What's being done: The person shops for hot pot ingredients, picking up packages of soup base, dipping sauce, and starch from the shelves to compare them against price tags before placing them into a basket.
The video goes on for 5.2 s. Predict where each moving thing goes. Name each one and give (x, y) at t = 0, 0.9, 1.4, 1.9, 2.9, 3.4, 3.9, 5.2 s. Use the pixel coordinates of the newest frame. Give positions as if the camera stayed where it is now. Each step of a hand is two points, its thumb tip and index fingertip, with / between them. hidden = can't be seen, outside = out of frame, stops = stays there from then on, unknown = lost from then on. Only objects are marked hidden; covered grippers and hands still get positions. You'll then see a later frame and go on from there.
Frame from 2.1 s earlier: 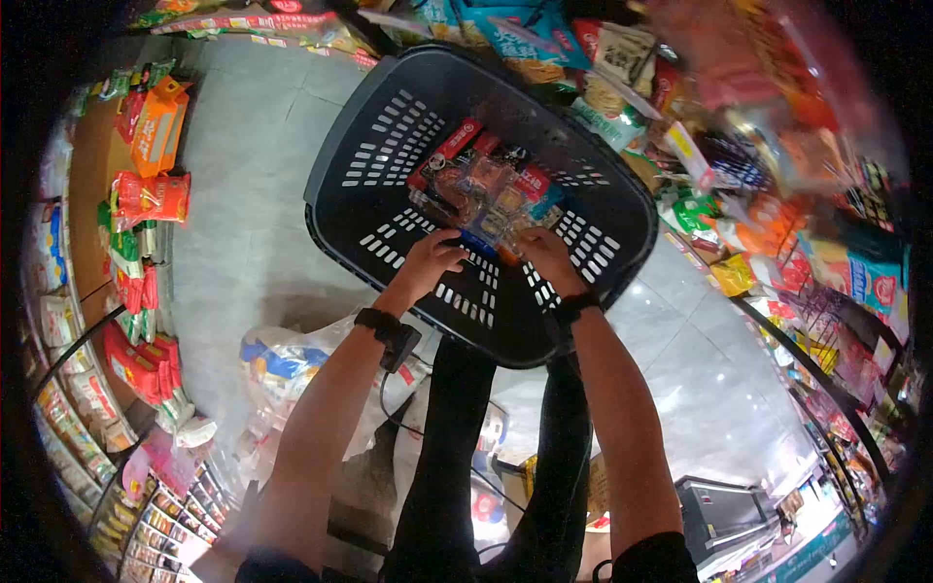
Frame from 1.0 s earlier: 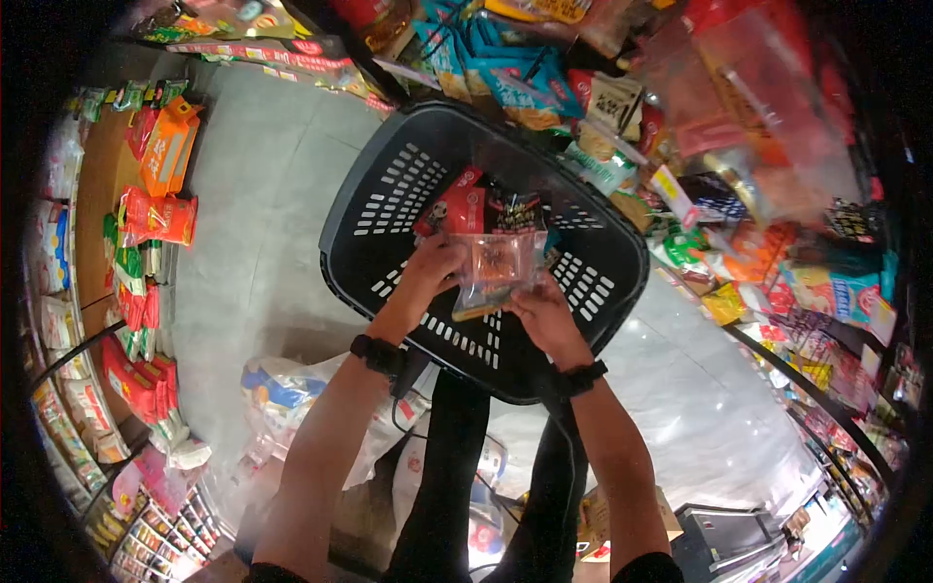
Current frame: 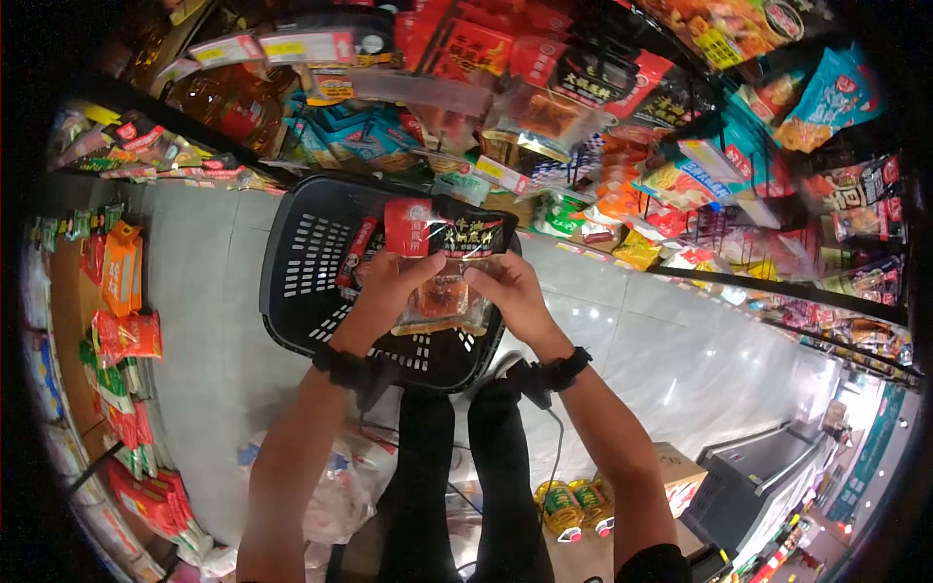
small clear beef-tallow soup base packet with red and black top: (443, 268) (579, 197) (609, 213) (579, 242) (278, 253) (252, 235) (233, 245) (187, 262)
left hand: (439, 259)/(445, 256) (538, 161)/(544, 193) (554, 206)/(561, 203) (529, 245)/(532, 237) (294, 262)/(305, 258) (271, 270)/(289, 262) (265, 282)/(280, 280) (229, 298)/(239, 294)
right hand: (470, 274)/(469, 264) (584, 205)/(577, 201) (607, 216)/(602, 212) (577, 252)/(569, 247) (344, 262)/(344, 269) (324, 237)/(320, 244) (306, 247)/(302, 242) (235, 256)/(235, 251)

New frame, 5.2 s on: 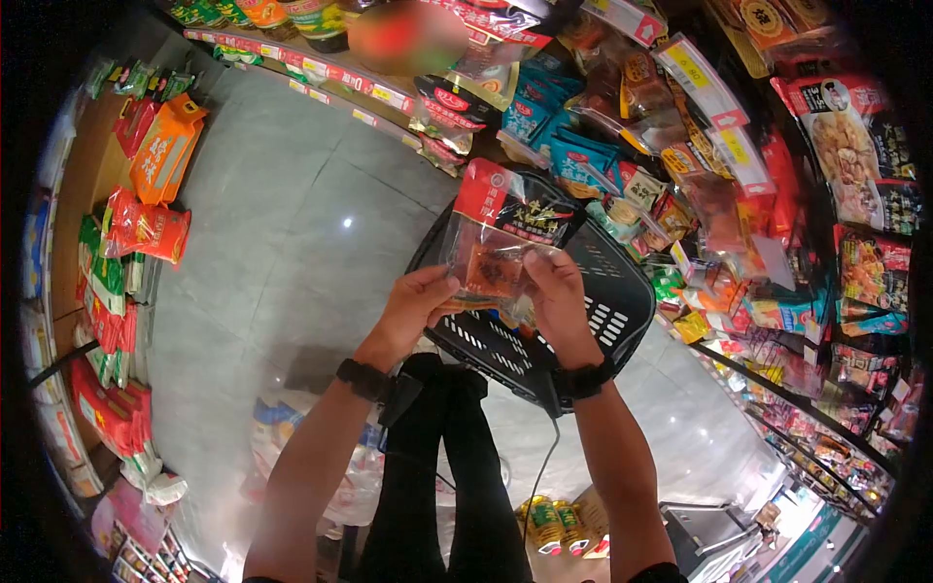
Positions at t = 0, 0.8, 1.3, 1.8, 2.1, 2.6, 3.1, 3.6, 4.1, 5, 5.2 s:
small clear beef-tallow soup base packet with red and black top: (500, 243) (561, 263) (589, 270) (615, 263) (664, 252) (659, 187) (698, 124) (691, 47) (690, 54) stops
price tag holder with yellow 6.80 label: (697, 80) (697, 80) (697, 80) (697, 80) (697, 80) (701, 83) (714, 71) (690, 88) (680, 86) (692, 87) (689, 85)
left hand: (450, 282)/(457, 279) (526, 309)/(524, 286) (542, 311)/(538, 288) (554, 292)/(555, 251) (666, 164)/(651, 128) (713, 106)/(704, 74) (692, 123)/(711, 78) (670, 131)/(687, 101) (671, 118)/(694, 83) (669, 135)/(694, 88) (656, 138)/(686, 98)
right hand: (532, 256)/(522, 246) (551, 300)/(549, 282) (570, 313)/(569, 292) (609, 281)/(606, 263) (654, 271)/(656, 251) (661, 196)/(650, 190) (693, 126)/(675, 119) (678, 112)/(664, 102) (682, 107)/(669, 103) (682, 114)/(672, 114) (681, 111)/(671, 112)

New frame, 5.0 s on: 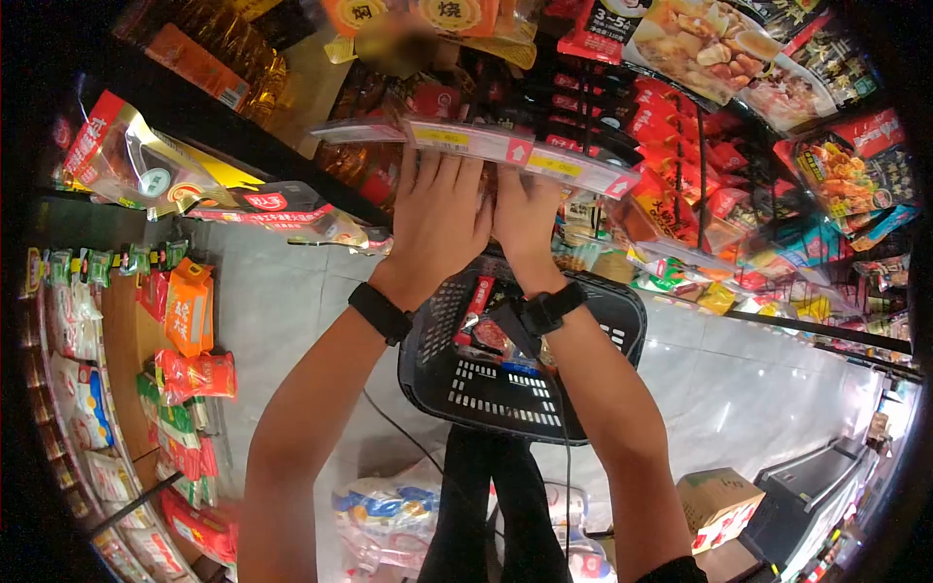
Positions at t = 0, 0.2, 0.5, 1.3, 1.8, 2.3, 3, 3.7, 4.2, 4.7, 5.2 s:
black and red Haidilao clear-oil soup base bag: (481, 318) (481, 318) (481, 318) (481, 318) (488, 315) (484, 320) (445, 385) (487, 426) (686, 420) (753, 429) (754, 425)
left hand: (487, 197)/(477, 135) (479, 207)/(483, 148) (477, 329)/(478, 282) (482, 368)/(482, 359) (485, 364)/(486, 359) (470, 376)/(474, 372) (440, 394)/(442, 390) (475, 429)/(471, 420) (655, 428)/(646, 415) (735, 431)/(727, 424) (740, 429)/(733, 417)
right hand: (502, 157)/(498, 160) (508, 150)/(506, 153) (498, 270)/(510, 255) (530, 362)/(534, 362) (493, 347)/(492, 346) (494, 344)/(497, 343) (487, 426)/(486, 391) (509, 427)/(510, 406) (681, 432)/(680, 417) (741, 435)/(741, 422) (741, 430)/(741, 420)

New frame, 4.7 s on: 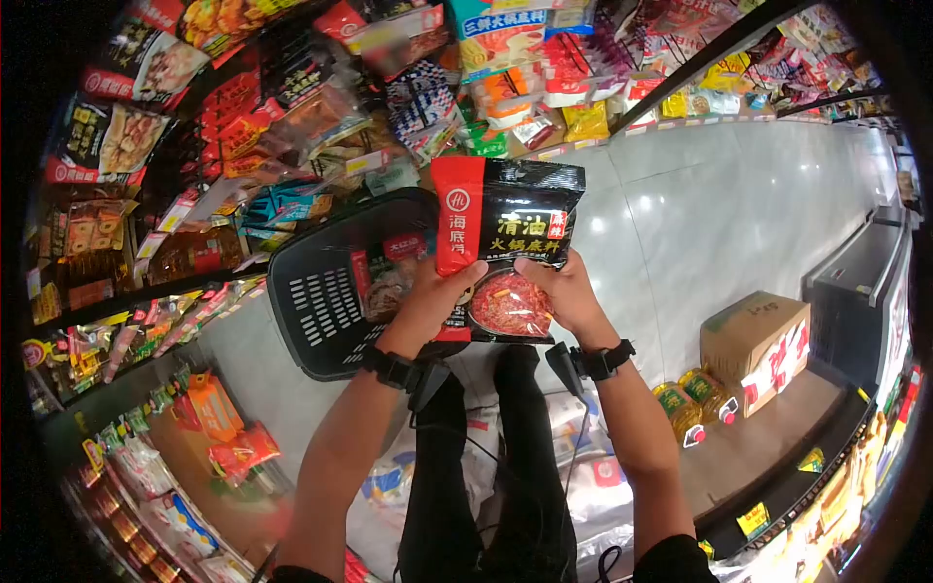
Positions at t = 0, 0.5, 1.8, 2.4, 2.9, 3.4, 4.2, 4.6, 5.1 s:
black and red Haidilao clear-oil soup base bag: (503, 248) (514, 241) (292, 226) (696, 93) (777, 200) (671, 80) hidden hidden outside
left hand: (484, 265)/(480, 261) (496, 257)/(489, 248) (296, 266)/(300, 260) (624, 147)/(593, 121) (730, 221)/(718, 207) (622, 134)/(596, 102) unknown
right hand: (519, 264)/(514, 246) (529, 256)/(524, 241) (334, 253)/(330, 232) (691, 161)/(676, 130) (755, 225)/(749, 208) (679, 125)/(663, 103) unknown

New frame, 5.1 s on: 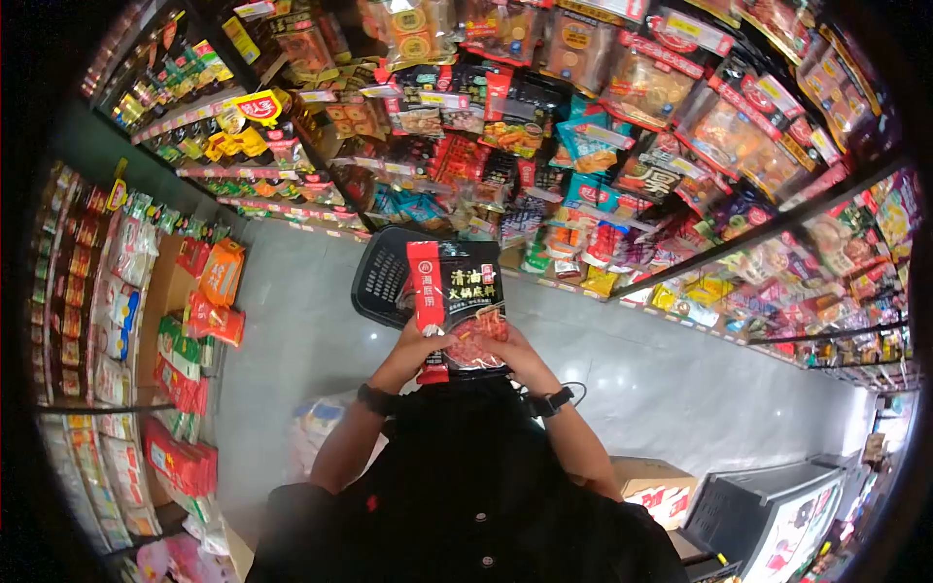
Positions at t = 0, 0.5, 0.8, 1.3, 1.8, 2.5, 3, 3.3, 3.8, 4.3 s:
black and red Haidilao clear-oil soup base bag: (458, 309) (459, 289) (438, 293) (508, 277) (543, 257) (535, 215) (534, 206) (533, 209) (530, 213) (533, 202)
left hand: (455, 339)/(452, 308) (432, 329)/(441, 293) (407, 331)/(420, 299) (474, 291)/(484, 278) (533, 206)/(533, 191) (534, 182)/(532, 177) (531, 187)/(531, 182) (526, 192)/(528, 185) (529, 204)/(535, 193) (523, 198)/(526, 180)
right hand: (480, 336)/(476, 323) (456, 324)/(461, 312) (436, 328)/(441, 318) (529, 275)/(527, 271) (553, 255)/(555, 258) (545, 213)/(547, 212) (542, 203)/(544, 202) stops

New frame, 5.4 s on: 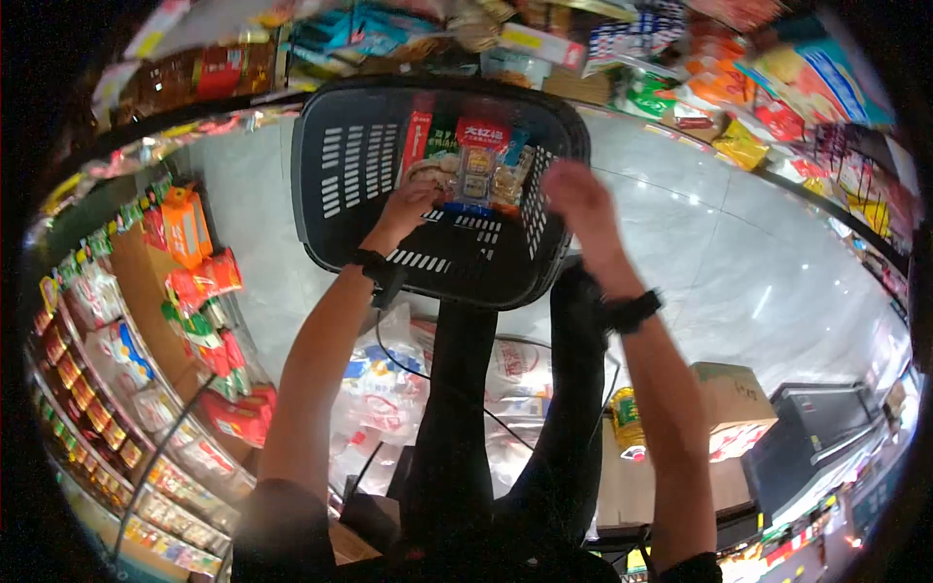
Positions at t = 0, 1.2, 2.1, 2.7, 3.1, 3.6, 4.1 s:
Dahongpao soup base packet with red top and blue bottom: (477, 165) (349, 247) hidden hidden hidden hidden hidden
left hand: (432, 194)/(436, 190) (355, 314)/(360, 277) unknown
right hand: (553, 183)/(553, 174) (363, 333)/(408, 279) unknown

